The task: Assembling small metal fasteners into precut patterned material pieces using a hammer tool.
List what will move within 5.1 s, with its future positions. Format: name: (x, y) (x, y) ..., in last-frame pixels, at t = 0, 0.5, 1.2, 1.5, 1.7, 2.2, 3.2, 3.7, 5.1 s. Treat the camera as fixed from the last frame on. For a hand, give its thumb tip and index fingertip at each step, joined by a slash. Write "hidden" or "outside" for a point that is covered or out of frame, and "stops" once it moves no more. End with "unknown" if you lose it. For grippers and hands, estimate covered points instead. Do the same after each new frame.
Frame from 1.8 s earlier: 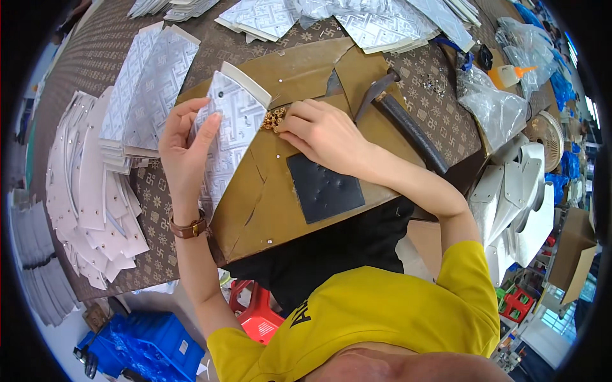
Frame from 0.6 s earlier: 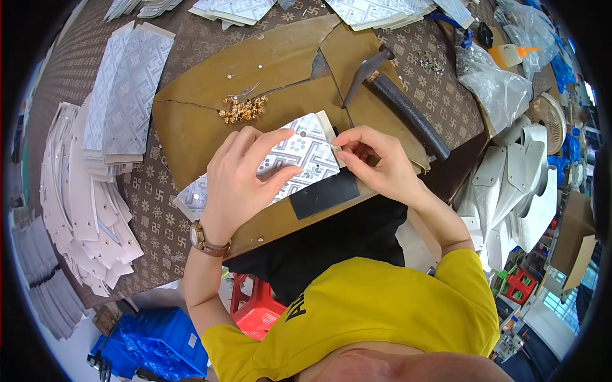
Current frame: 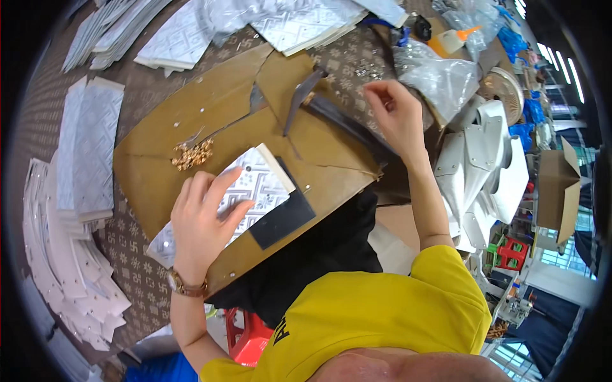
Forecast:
silver patterned panel with cream back: (232, 202) (231, 201) (226, 202) (227, 202) (227, 202) (223, 200) (216, 203) (124, 239) (229, 143)
dark-handled hammer: (335, 117) (335, 117) (335, 117) (335, 117) (335, 117) (329, 110) (332, 98) (348, 112) (348, 112)
right hand: (368, 95)/(368, 88) (384, 77)/(387, 75) (283, 199)/(277, 196) (293, 206)/(282, 203) (294, 204)/(282, 197) (325, 120)/(332, 105) (337, 87)/(337, 80) (230, 143)/(232, 138) (242, 104)/(232, 100)

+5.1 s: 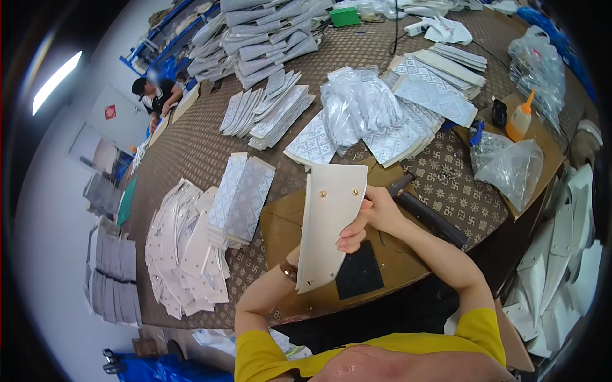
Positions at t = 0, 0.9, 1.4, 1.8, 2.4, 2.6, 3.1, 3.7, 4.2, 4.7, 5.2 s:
silver patterned panel with cream back: (327, 222) (180, 228) (186, 225) (143, 219) hidden hidden hidden hidden hidden hidden hidden
silver patterned panel with cream back: (228, 189) (228, 189) (228, 189) (228, 189) (228, 189) (227, 187) (229, 191) (237, 232) (234, 233) (294, 264) (313, 274)
left hand: (337, 203)/(371, 204) (216, 212)/(205, 193) (189, 227)/(168, 221) (158, 218)/(147, 205) (253, 192)/(245, 188) (248, 195)/(242, 190) (251, 196)/(243, 191) (236, 221)/(247, 205) (235, 225)/(246, 207) (316, 262)/(321, 248) (335, 279)/(343, 268)
right hand: (350, 201)/(345, 197) (353, 199)/(351, 202) (350, 204)/(350, 206) (349, 208)/(348, 208) (352, 206)/(353, 207) (352, 204)/(353, 205) (353, 209)/(354, 208) (346, 219)/(346, 216) (351, 230)/(348, 226) (374, 262)/(372, 254) (375, 270)/(374, 260)

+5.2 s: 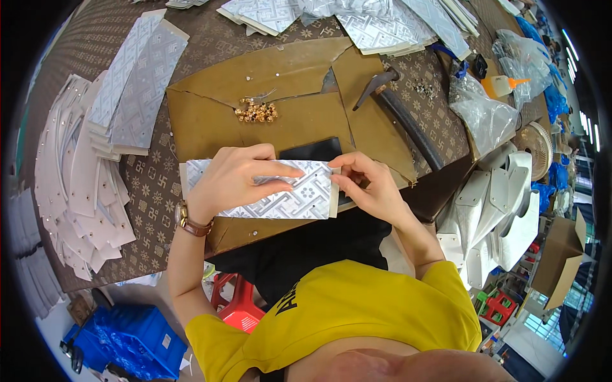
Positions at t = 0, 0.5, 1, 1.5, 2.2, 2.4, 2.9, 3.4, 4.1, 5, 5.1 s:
silver patterned panel with cream back: (263, 189) (266, 185) (277, 185) (269, 184) (260, 185) (262, 185) (263, 184) (248, 173) (209, 140) (253, 161) (253, 162)
dark-handled hammer: (402, 117) (402, 117) (402, 117) (402, 117) (402, 117) (402, 117) (478, 206) (385, 115) (380, 124) stops
left hand: (284, 191)/(295, 175) (285, 189)/(295, 173) (284, 183)/(293, 170) (290, 181)/(295, 171) (289, 183)/(295, 173) (292, 181)/(297, 173) (291, 186)/(294, 175) (273, 162)/(278, 151) (225, 123)/(219, 98) (277, 157)/(264, 133) (277, 155)/(263, 132)
right hand: (335, 179)/(333, 166) (331, 177)/(331, 165) (436, 105)/(436, 101) (425, 103)/(424, 101) (323, 165)/(321, 155) (371, 118)/(378, 107) (428, 197)/(409, 178) (381, 119)/(388, 109) (301, 149)/(298, 142) (322, 163)/(319, 153) (322, 160)/(319, 150)

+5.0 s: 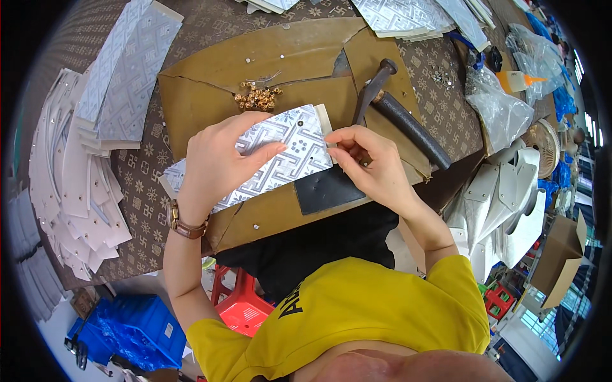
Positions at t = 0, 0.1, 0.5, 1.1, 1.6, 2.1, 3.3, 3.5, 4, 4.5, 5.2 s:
silver patterned panel with cream back: (256, 158) (256, 158) (260, 157) (259, 156) (253, 158) (255, 150) (264, 160) (222, 157) (228, 162) (236, 159) (142, 105)
dark-handled hammer: (400, 117) (400, 117) (400, 117) (400, 117) (400, 117) (400, 117) (403, 101) (416, 119) stops
left hand: (283, 148)/(268, 120) (282, 146)/(267, 119) (284, 148)/(270, 120) (282, 146)/(268, 120) (283, 149)/(268, 121) (289, 167)/(288, 139) (285, 150)/(275, 115) (233, 128)/(253, 122) (229, 95)/(276, 140) (220, 117)/(270, 124) (121, 99)/(128, 80)
right hand: (332, 154)/(329, 143) (332, 151)/(329, 140) (337, 151)/(333, 140) (403, 99)/(402, 93) (328, 170)/(318, 157) (346, 159)/(335, 142) (410, 95)/(415, 89) (333, 114)/(338, 100) (254, 122)/(252, 106) (280, 62)/(269, 67) (279, 95)/(280, 89)

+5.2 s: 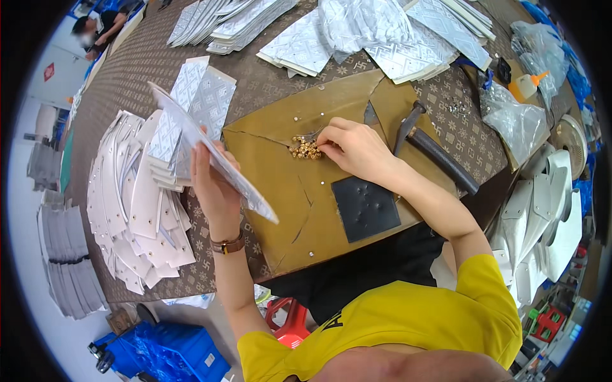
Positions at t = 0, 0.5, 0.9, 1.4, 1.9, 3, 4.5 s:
silver patterned panel with cream back: (212, 153) (222, 151) (251, 152) (272, 154) (289, 164) (312, 213) (312, 210)
left hand: (194, 147)/(198, 131) (216, 142)/(233, 125) (235, 151)/(236, 145) (251, 148)/(252, 144) (270, 157)/(264, 147) (319, 206)/(338, 196) (329, 216)/(334, 200)
right hand: (324, 146)/(324, 141) (333, 142)/(335, 136) (355, 170)/(355, 167) (392, 119)/(391, 115) (370, 153)/(368, 145) (365, 186)/(363, 182) (451, 110)/(452, 107)

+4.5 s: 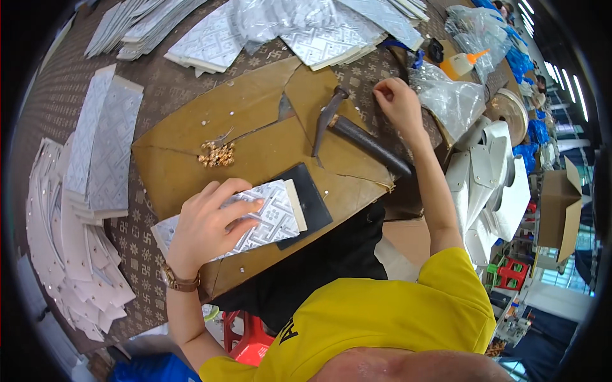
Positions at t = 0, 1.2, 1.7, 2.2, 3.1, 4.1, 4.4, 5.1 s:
silver patterned panel with cream back: (234, 222) (231, 225) (231, 223) (211, 202) (218, 206) (227, 211) (230, 210) (223, 212)
dark-handled hammer: (358, 137) (351, 131) (303, 205) (321, 119) (338, 135) stops
left hand: (254, 224)/(256, 207) (258, 221)/(262, 208) (256, 218)/(253, 207) (204, 180)/(203, 164) (229, 187)/(222, 166) (254, 207)/(246, 178) stops
right hand: (378, 92)/(379, 89) (354, 129)/(358, 116) (330, 209)/(324, 191) (306, 135)/(306, 128) (297, 181)/(292, 174) (327, 144)/(324, 137) (385, 80)/(386, 77) (289, 190)/(284, 188)

